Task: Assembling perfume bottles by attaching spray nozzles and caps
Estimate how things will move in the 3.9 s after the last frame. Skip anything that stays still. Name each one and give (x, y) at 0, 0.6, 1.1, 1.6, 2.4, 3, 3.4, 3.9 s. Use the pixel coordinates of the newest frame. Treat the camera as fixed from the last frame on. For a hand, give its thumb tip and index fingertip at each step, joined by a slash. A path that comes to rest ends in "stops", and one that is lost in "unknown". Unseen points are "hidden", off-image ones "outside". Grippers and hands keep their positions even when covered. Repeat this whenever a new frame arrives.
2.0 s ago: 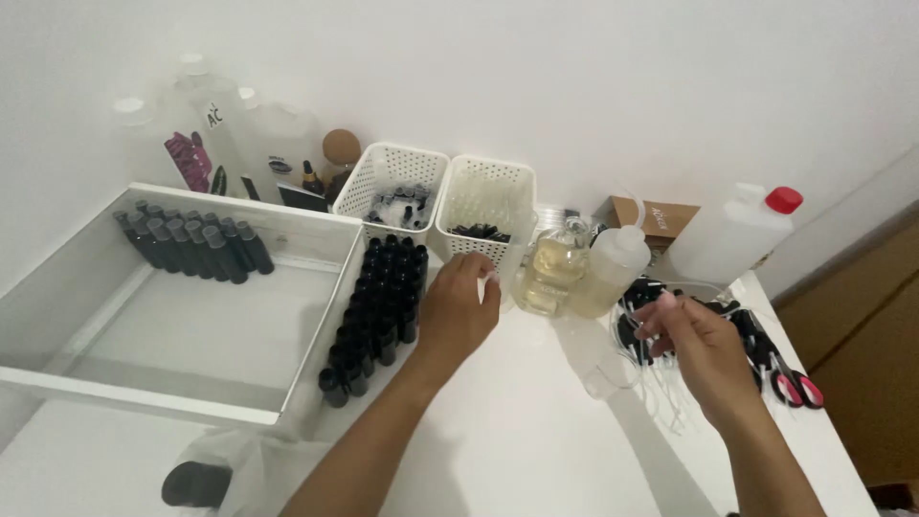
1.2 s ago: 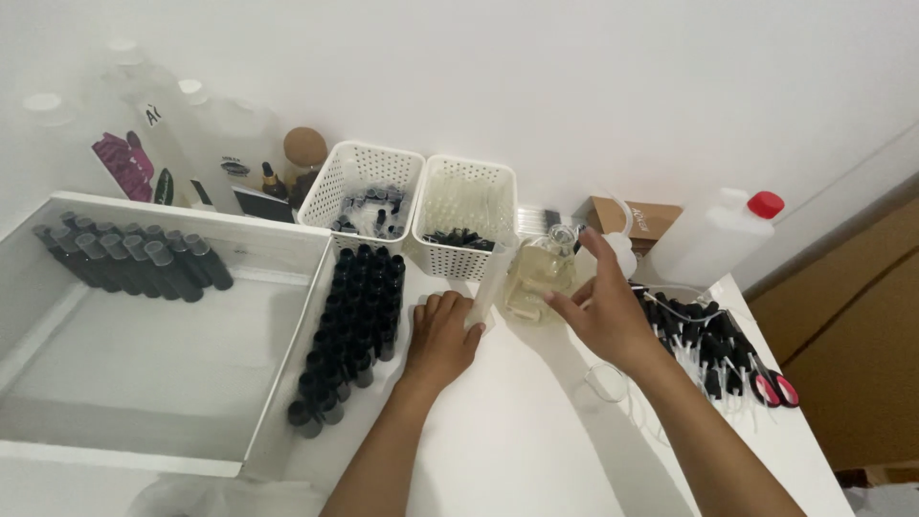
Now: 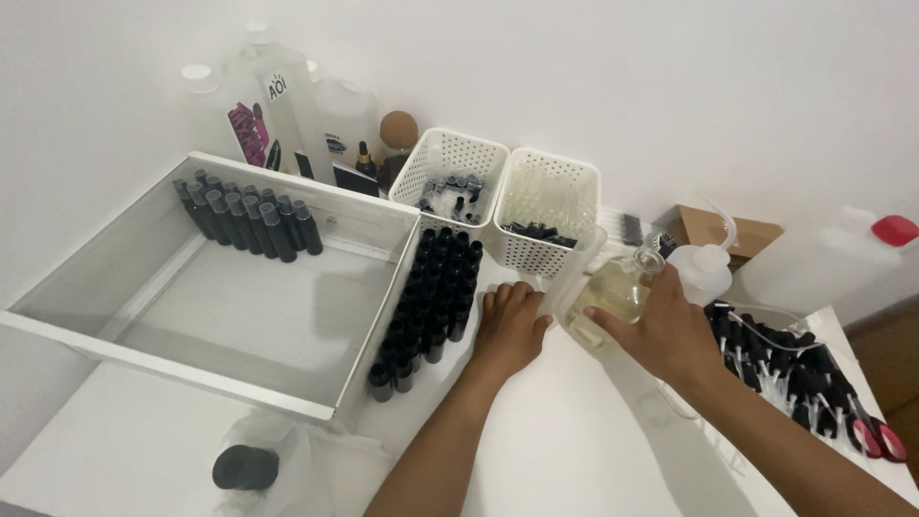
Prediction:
glass bottle of yellowish liquid: (613, 297) (675, 295) (689, 301) (685, 299) (683, 300) (646, 299) (661, 302) (667, 299)
right hand: (584, 305)/(649, 277) (653, 301)/(744, 260) (670, 305)/(742, 247) (666, 307)/(731, 240) (661, 310)/(718, 238) (618, 311)/(639, 243) (628, 311)/(633, 241) (634, 308)/(637, 236)

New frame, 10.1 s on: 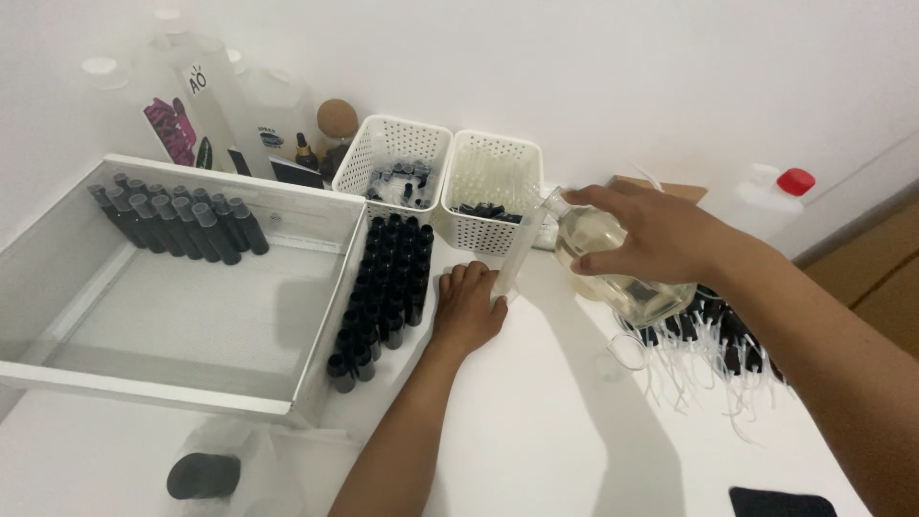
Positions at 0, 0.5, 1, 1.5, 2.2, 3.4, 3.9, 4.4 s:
glass bottle of yellowish liquid: (613, 257) (614, 256) (612, 256) (611, 257) (612, 256) (610, 257) (602, 260) (573, 263)

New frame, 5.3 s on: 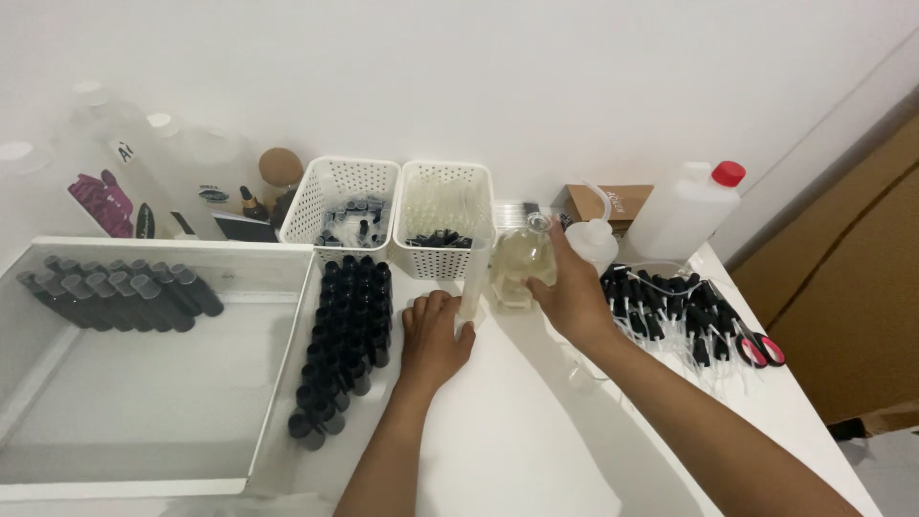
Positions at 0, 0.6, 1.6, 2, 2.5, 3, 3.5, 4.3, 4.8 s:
plastic squeeze bottle with curved spout: (590, 250) (581, 262) (605, 299) (600, 300) (611, 298) stops
right hand: (529, 284)/(554, 223) (555, 280)/(611, 239) (585, 318)/(617, 263) (576, 310)/(614, 267) (589, 307)/(626, 269) stops

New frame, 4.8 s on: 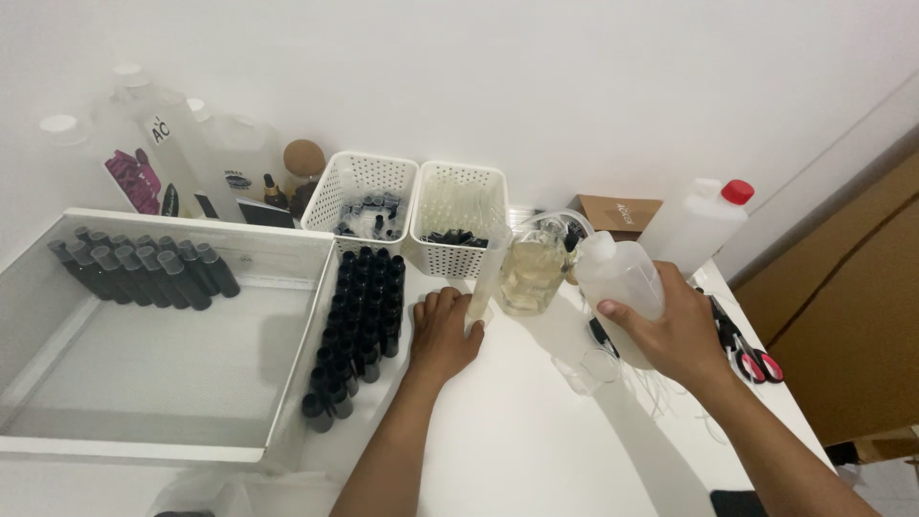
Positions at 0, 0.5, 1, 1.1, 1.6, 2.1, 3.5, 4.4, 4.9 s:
plastic squeeze bottle with curved spout: (623, 296) (621, 296) (621, 297) (621, 298) (632, 276) (598, 264) (595, 246) stops
clear graduated cylinder: (487, 279) (487, 279) (487, 279) (487, 278) (487, 277) (487, 274) (491, 269) (524, 295) (551, 277)
small clear beaker: (593, 371) (593, 371) (593, 371) (593, 371) (593, 371) (593, 371) (481, 299) (440, 291) (476, 295)
left hand: (479, 323)/(470, 302) (479, 323)/(470, 301) (479, 324)/(469, 301) (479, 323)/(470, 302) (480, 322)/(471, 298) (473, 322)/(469, 292) (491, 319)/(470, 295) (455, 302)/(424, 271) (500, 307)/(466, 280)
right hand: (603, 303)/(640, 271) (601, 301)/(640, 270) (600, 303)/(638, 274) (601, 302)/(638, 273) (625, 273)/(641, 261) (581, 277)/(607, 251) (488, 318)/(510, 262) (525, 280)/(528, 268) (552, 280)/(539, 264)

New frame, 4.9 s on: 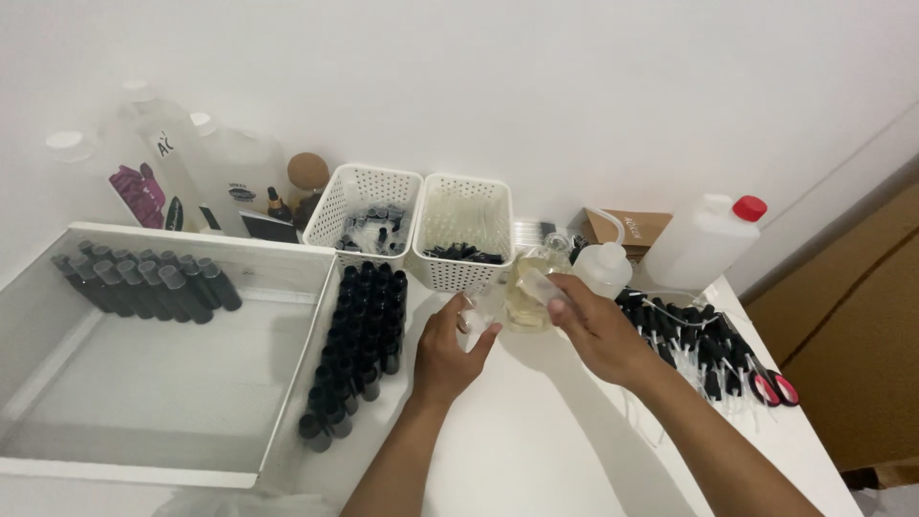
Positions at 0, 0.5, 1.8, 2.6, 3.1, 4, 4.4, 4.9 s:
right hand: (555, 300)/(543, 282) (535, 294)/(523, 274) (535, 291)/(525, 272) stops

